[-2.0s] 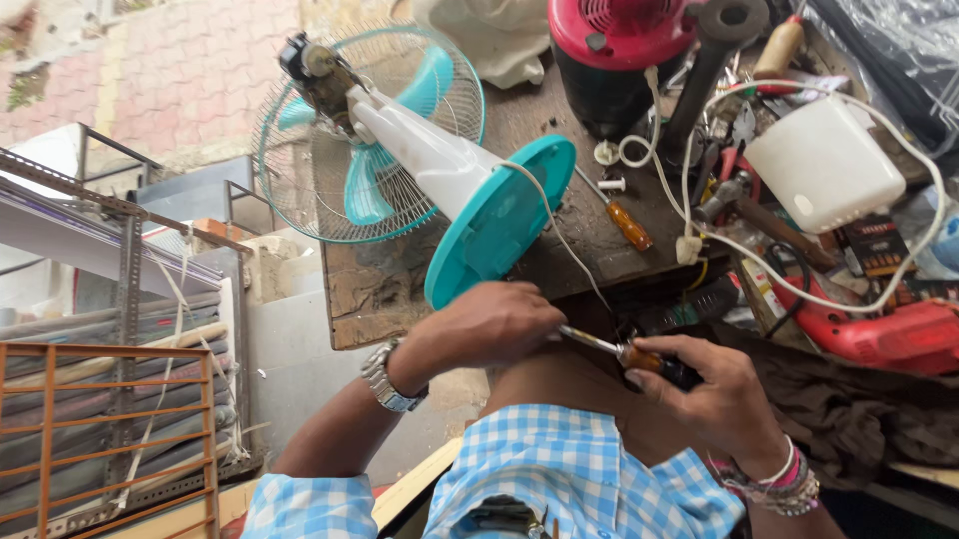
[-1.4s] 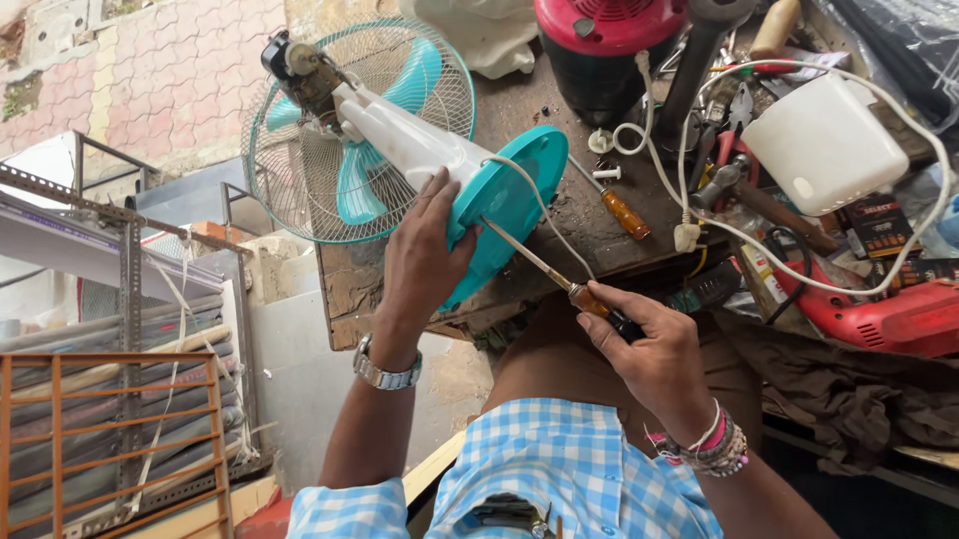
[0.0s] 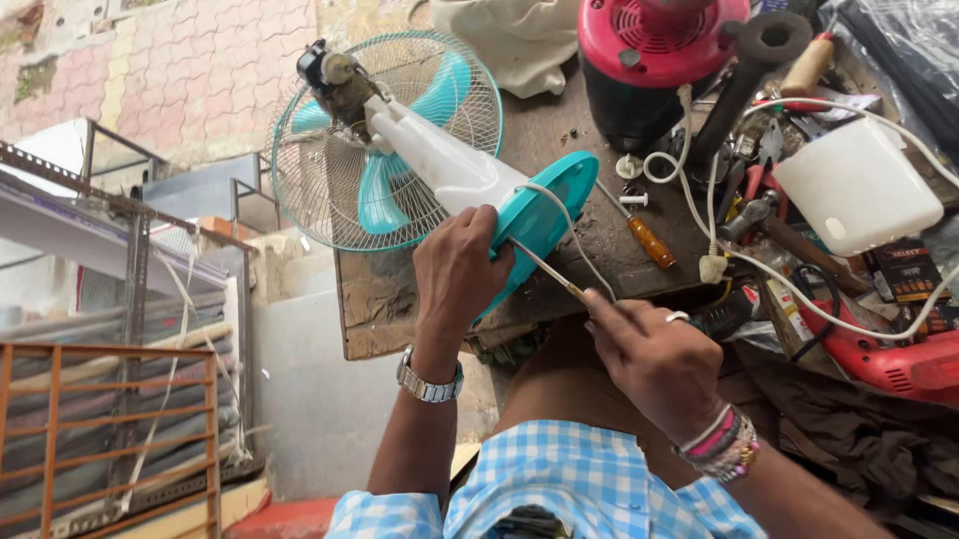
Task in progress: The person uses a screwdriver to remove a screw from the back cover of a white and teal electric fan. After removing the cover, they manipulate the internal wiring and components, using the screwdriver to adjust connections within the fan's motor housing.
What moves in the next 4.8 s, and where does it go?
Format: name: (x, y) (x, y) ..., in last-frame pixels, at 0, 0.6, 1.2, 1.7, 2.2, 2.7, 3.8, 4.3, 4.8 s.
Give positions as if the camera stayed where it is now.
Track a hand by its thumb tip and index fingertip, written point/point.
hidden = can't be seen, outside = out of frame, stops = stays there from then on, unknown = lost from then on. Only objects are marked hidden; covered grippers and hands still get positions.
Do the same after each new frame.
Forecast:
teal fan base cover: (539, 225) (543, 217) (541, 221) (542, 219) (546, 218) (544, 210) (551, 203) (548, 215) (546, 214)
screwdriver with black and orange handle: (578, 293) (592, 308) (597, 305) (587, 303) (592, 298) (589, 284) (612, 280) stops
left hand: (510, 241)/(487, 232) (511, 243)/(491, 226) (513, 243)/(494, 223) (517, 244)/(493, 223) (516, 241)/(497, 219) (515, 234)/(496, 214) (521, 220)/(502, 208) (517, 227)/(501, 215) (519, 230)/(500, 213)
right hand: (605, 326)/(609, 269) (622, 322)/(615, 278) (615, 312)/(606, 279) (607, 305)/(599, 278) (614, 301)/(591, 290) (608, 299)/(595, 285) (687, 287)/(690, 254) (693, 306)/(665, 305) (666, 310)/(678, 296)

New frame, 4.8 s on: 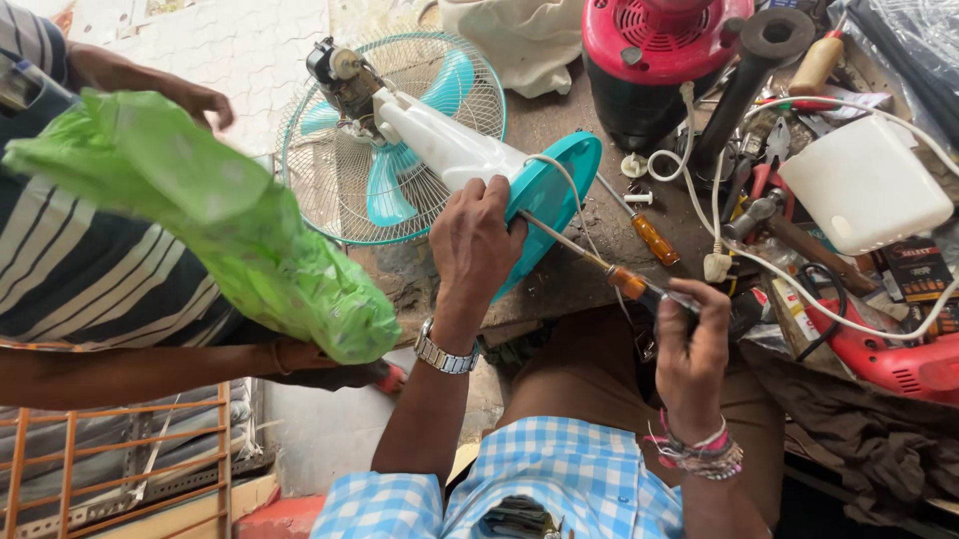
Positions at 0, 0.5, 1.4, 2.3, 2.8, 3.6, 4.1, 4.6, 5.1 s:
screwdriver with black and orange handle: (611, 273) (612, 279) (609, 271) (604, 300) (596, 302) (595, 291) (594, 295) (604, 286) (606, 281)
left hand: (520, 217)/(501, 200) (521, 216)/(503, 195) (521, 216)/(507, 167) (523, 209)/(513, 160) stops
right hand: (663, 297)/(675, 284) (654, 335)/(684, 289) (661, 297)/(652, 283) (620, 326)/(626, 307) (624, 305)/(612, 318) (603, 310)/(614, 296) (606, 298)/(621, 289) (606, 290)/(630, 276) (614, 288)/(623, 280)

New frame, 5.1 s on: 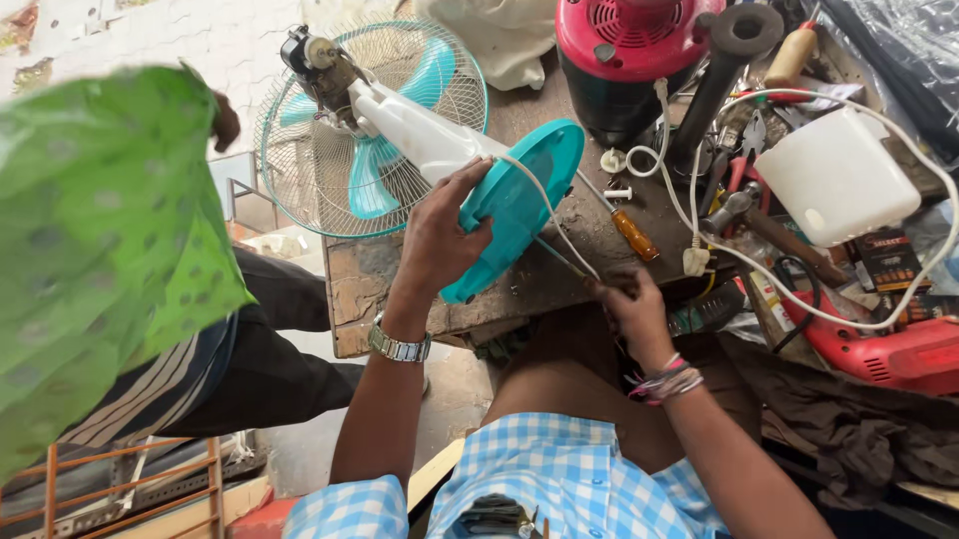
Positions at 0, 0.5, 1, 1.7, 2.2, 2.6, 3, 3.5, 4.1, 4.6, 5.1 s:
teal fan base cover: (517, 208) (520, 206) (521, 209) (524, 208) (527, 209) (565, 194) (548, 203) (545, 199) (553, 211) (540, 204) (543, 203)
left hand: (487, 222)/(487, 160) (491, 218)/(492, 154) (495, 221)/(497, 155) (497, 220)/(497, 153) (504, 227)/(504, 153) (536, 240)/(541, 183) (529, 247)/(506, 203) (525, 243)/(506, 201) (531, 259)/(516, 216) (519, 244)/(504, 203) (522, 247)/(507, 202)
right hand: (597, 286)/(606, 277) (607, 292)/(634, 282) (627, 298)/(616, 298) (620, 316)/(625, 307) (642, 298)/(621, 297) (634, 298)/(613, 309) (649, 291)/(610, 306) (620, 300)/(622, 294) (624, 305)/(628, 299) (624, 309)/(620, 307) (638, 300)/(612, 307)

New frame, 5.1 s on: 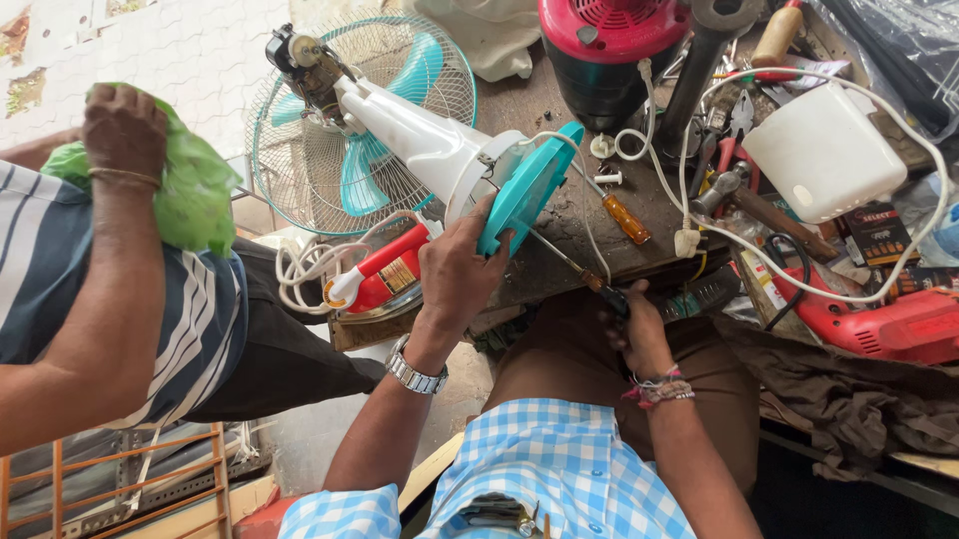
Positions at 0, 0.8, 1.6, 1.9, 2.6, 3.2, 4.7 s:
teal fan base cover: (530, 189) (545, 196) (558, 207) (542, 208) (508, 97) (403, 9) (484, 63)
screwdriver with black and orange handle: (584, 275) (598, 275) (592, 280) (660, 288) (927, 273) (794, 293) (624, 209)
left hand: (512, 234)/(494, 189) (523, 246)/(509, 202) (529, 258)/(519, 210) (504, 216)/(481, 179) (358, 91)/(369, 75) (352, 21)/(330, 42) (351, 238)/(342, 235)
right hand: (634, 283)/(609, 291) (618, 291)/(636, 278) (629, 299)/(623, 295) (700, 310)/(704, 300) outside (900, 354)/(889, 351) (648, 268)/(636, 241)

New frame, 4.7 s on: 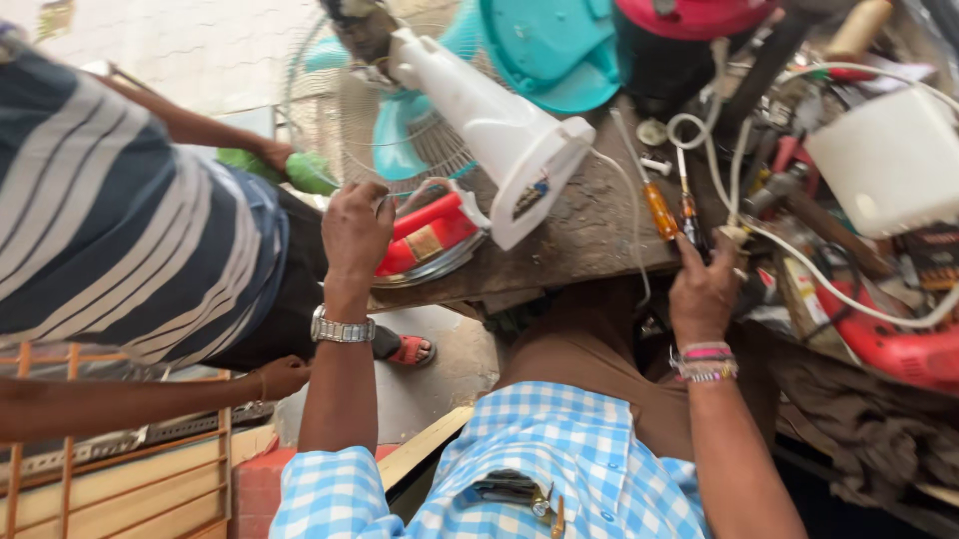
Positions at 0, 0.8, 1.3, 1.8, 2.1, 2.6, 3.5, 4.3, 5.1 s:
screwdriver with black and orange handle: (686, 198) (697, 182) stops
screwdriver with amber handle: (650, 189) (650, 189) (650, 189) (650, 189) (650, 189) (661, 165) (667, 236) (659, 223) (669, 230)
left hand: (392, 197)/(383, 193) (463, 190)/(451, 208) (558, 143)/(554, 84) (543, 182)/(559, 111) (548, 182)/(563, 110) (554, 176)/(564, 105) (588, 103)/(581, 111) (589, 108)/(587, 104) (588, 113)/(582, 86)
right hand: (689, 264)/(681, 234) (686, 316)/(686, 307) (598, 176)/(636, 162) (555, 196)/(562, 175) (535, 222)/(540, 215) (661, 207)/(663, 174) (660, 256)/(668, 236) (662, 234)/(652, 225) (690, 233)/(739, 219)

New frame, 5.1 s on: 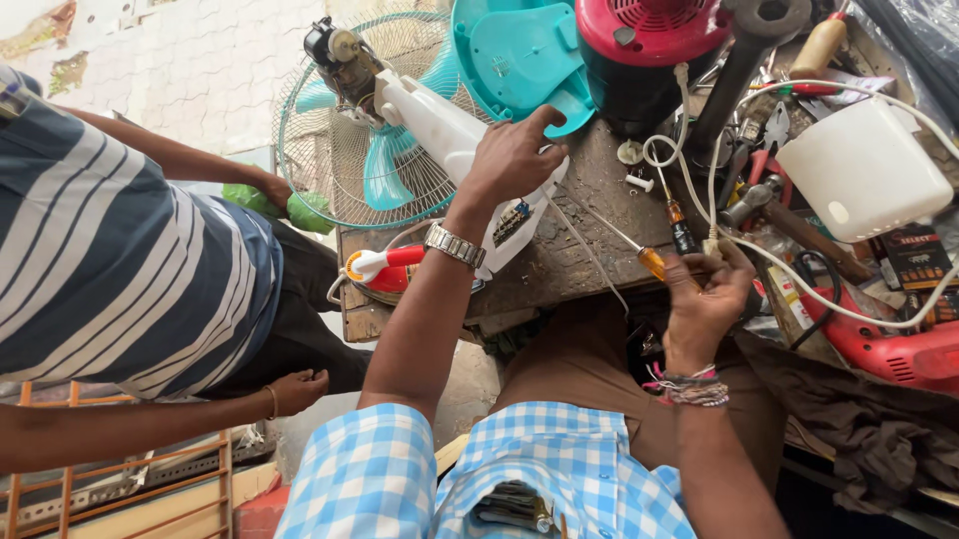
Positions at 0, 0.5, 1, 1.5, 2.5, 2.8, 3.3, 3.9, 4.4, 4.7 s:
screwdriver with amber handle: (644, 255) (645, 254) (636, 260) (636, 264) (639, 263) (645, 260) (660, 261) (562, 185) (546, 236) (546, 236)
small white capacitor with wires: hidden hidden hidden hidden hidden hidden (550, 198) (550, 198) (550, 202) (567, 249)
left hand: (565, 146)/(559, 121) (565, 146)/(558, 123) (563, 148)/(555, 124) (564, 147)/(557, 121) (563, 150)/(558, 123) (563, 148)/(557, 122) (548, 139)/(542, 135) (547, 144)/(543, 143) (544, 147)/(541, 147) (525, 211)/(518, 192)
right hand: (669, 255)/(715, 240) (681, 282)/(696, 267) (699, 282)/(665, 276) (684, 279)/(666, 275) (703, 283)/(669, 279) (688, 297)/(690, 284) (679, 293)/(688, 285) (576, 221)/(580, 192) (545, 213)/(562, 192) (553, 252)/(582, 230)

